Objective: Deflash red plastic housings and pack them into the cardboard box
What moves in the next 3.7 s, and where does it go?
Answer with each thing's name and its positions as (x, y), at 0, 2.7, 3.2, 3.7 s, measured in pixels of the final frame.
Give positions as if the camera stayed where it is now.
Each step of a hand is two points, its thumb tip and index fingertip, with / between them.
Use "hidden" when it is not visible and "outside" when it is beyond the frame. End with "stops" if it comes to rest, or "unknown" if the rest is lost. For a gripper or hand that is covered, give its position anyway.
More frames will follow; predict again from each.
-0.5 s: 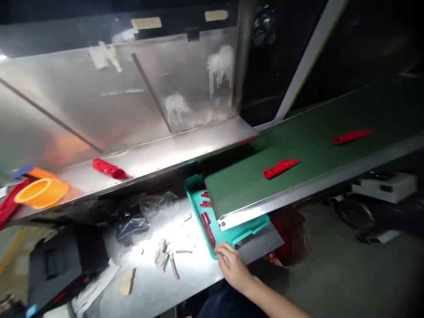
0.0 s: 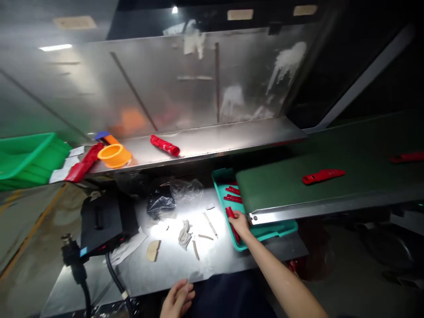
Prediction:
red plastic housing: (233, 224) hidden hidden (174, 292)

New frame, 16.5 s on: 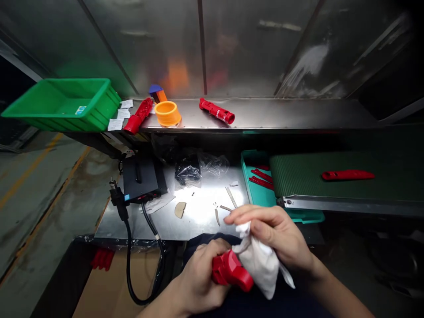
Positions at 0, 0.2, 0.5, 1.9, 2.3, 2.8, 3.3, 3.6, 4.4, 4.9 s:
red plastic housing: (231, 270) (237, 286) (231, 278) (150, 211) (175, 213) (202, 220) (219, 222) (221, 223) (214, 216) (204, 214)
white wiping cloth: (260, 259) (262, 291) (259, 295) (213, 219) (213, 215) stops
small black clip: hidden hidden hidden hidden (192, 214) (224, 226) (237, 239) (228, 244) (224, 235) (228, 229)
left hand: (227, 273)/(230, 266) (228, 275)/(234, 269) (230, 275)/(229, 273) (159, 208)/(161, 204) (187, 214)/(186, 204) (223, 227)/(209, 211) (217, 212)/(226, 213) (216, 211)/(228, 204) (210, 210)/(222, 206) (206, 221)/(211, 205)
right hand: (245, 227)/(230, 229) (234, 268)/(222, 263) (239, 262)/(232, 260) (179, 198)/(180, 199) (199, 212)/(193, 209) (227, 229)/(228, 230) (244, 240)/(241, 237) (236, 244)/(230, 246) (235, 238)/(231, 227) (225, 234)/(227, 224)

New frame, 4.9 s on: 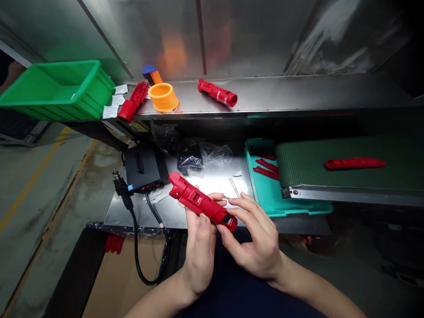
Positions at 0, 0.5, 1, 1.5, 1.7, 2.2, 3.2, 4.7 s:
red plastic housing: (202, 203) (203, 202) (195, 198) (165, 206) (158, 204) (156, 208) (184, 213) (170, 214)
cutting pliers: hidden hidden hidden (222, 196) (216, 200) (222, 211) (193, 230) (189, 224)
small black clip: (228, 220) (228, 219) (193, 219) (168, 218) (162, 216) (158, 222) (187, 232) (173, 233)
left hand: (203, 211)/(209, 194) (215, 211)/(211, 193) (211, 209)/(205, 194) (159, 193)/(176, 196) (151, 194)/(171, 200) (150, 195)/(168, 199) (177, 196)/(195, 203) (163, 200)/(180, 208)
right hand: (225, 224)/(226, 214) (224, 224)/(224, 211) (216, 223)/(209, 210) (222, 200)/(225, 195) (217, 202)/(222, 196) (219, 205)/(222, 207) (214, 224)/(216, 223) (214, 220)/(209, 217)

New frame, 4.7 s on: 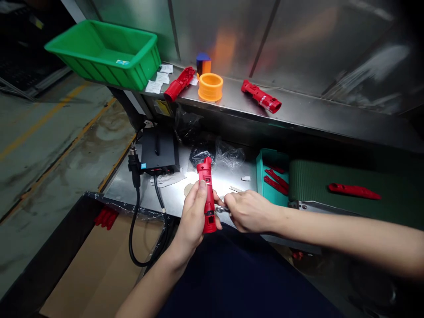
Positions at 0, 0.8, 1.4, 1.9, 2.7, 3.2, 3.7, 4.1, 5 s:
red plastic housing: (207, 195) (203, 191) (235, 219) (234, 228) (233, 232) (233, 233) (231, 220) (204, 193) (211, 201)
cutting pliers: (223, 208) (239, 209) (263, 218) (256, 223) (261, 224) (268, 220) (263, 222) (244, 211) (252, 218)
small black clip: (209, 214) (207, 211) (232, 233) (233, 237) (232, 237) (232, 236) (229, 231) hidden hidden
left hand: (206, 180)/(214, 192) (201, 180)/(213, 186) (235, 188)/(248, 201) (237, 189)/(248, 214) (240, 191)/(249, 215) (241, 192)/(248, 212) (231, 188)/(243, 211) (222, 192)/(212, 186) (211, 184)/(219, 192)
right hand: (236, 212)/(230, 208) (243, 218)/(236, 212) (253, 206)/(242, 195) (248, 210)/(251, 206) (247, 209)/(247, 207) (244, 211)/(248, 207) (247, 203)/(255, 205) (245, 215)/(242, 210) (238, 190)/(241, 189)

